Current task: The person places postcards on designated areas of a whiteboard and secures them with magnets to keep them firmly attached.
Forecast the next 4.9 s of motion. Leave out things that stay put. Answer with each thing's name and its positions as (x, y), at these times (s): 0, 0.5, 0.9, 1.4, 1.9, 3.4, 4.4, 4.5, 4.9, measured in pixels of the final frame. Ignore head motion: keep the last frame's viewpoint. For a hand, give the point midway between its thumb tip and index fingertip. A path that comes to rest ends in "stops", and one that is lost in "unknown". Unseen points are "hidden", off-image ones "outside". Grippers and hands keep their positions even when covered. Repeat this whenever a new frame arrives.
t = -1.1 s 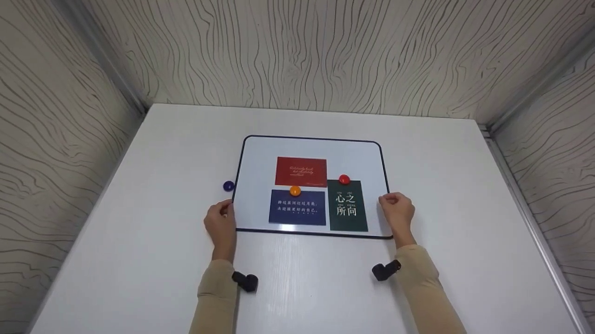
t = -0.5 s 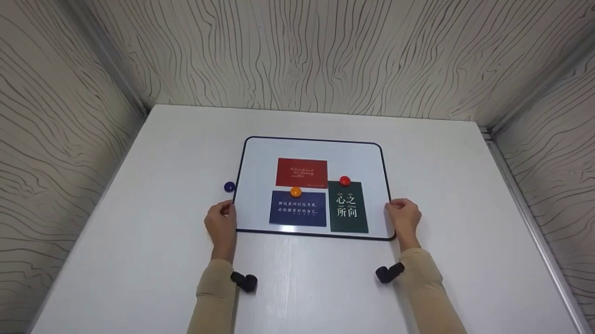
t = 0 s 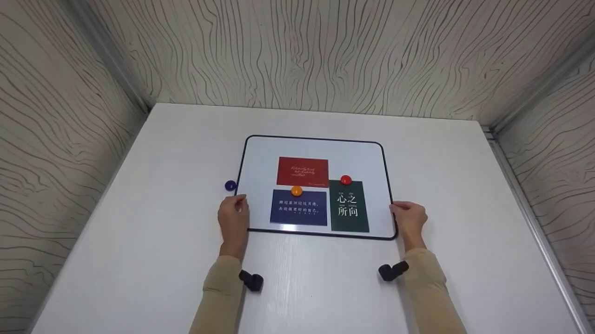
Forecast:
left hand: (255, 206) (300, 196) (301, 196) (290, 192) (265, 189) (240, 190) (240, 191) (240, 190) (243, 186)

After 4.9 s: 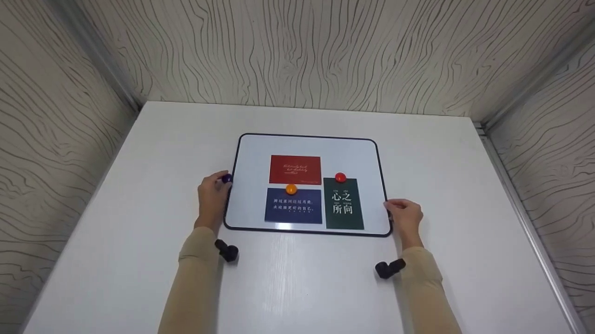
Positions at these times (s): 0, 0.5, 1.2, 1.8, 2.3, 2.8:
dark blue round magnet: (227, 179) (238, 174) (270, 170) (283, 166) (289, 162) (289, 159)
left hand: (237, 185) (249, 181) (280, 177) (294, 173) (299, 169) (299, 166)

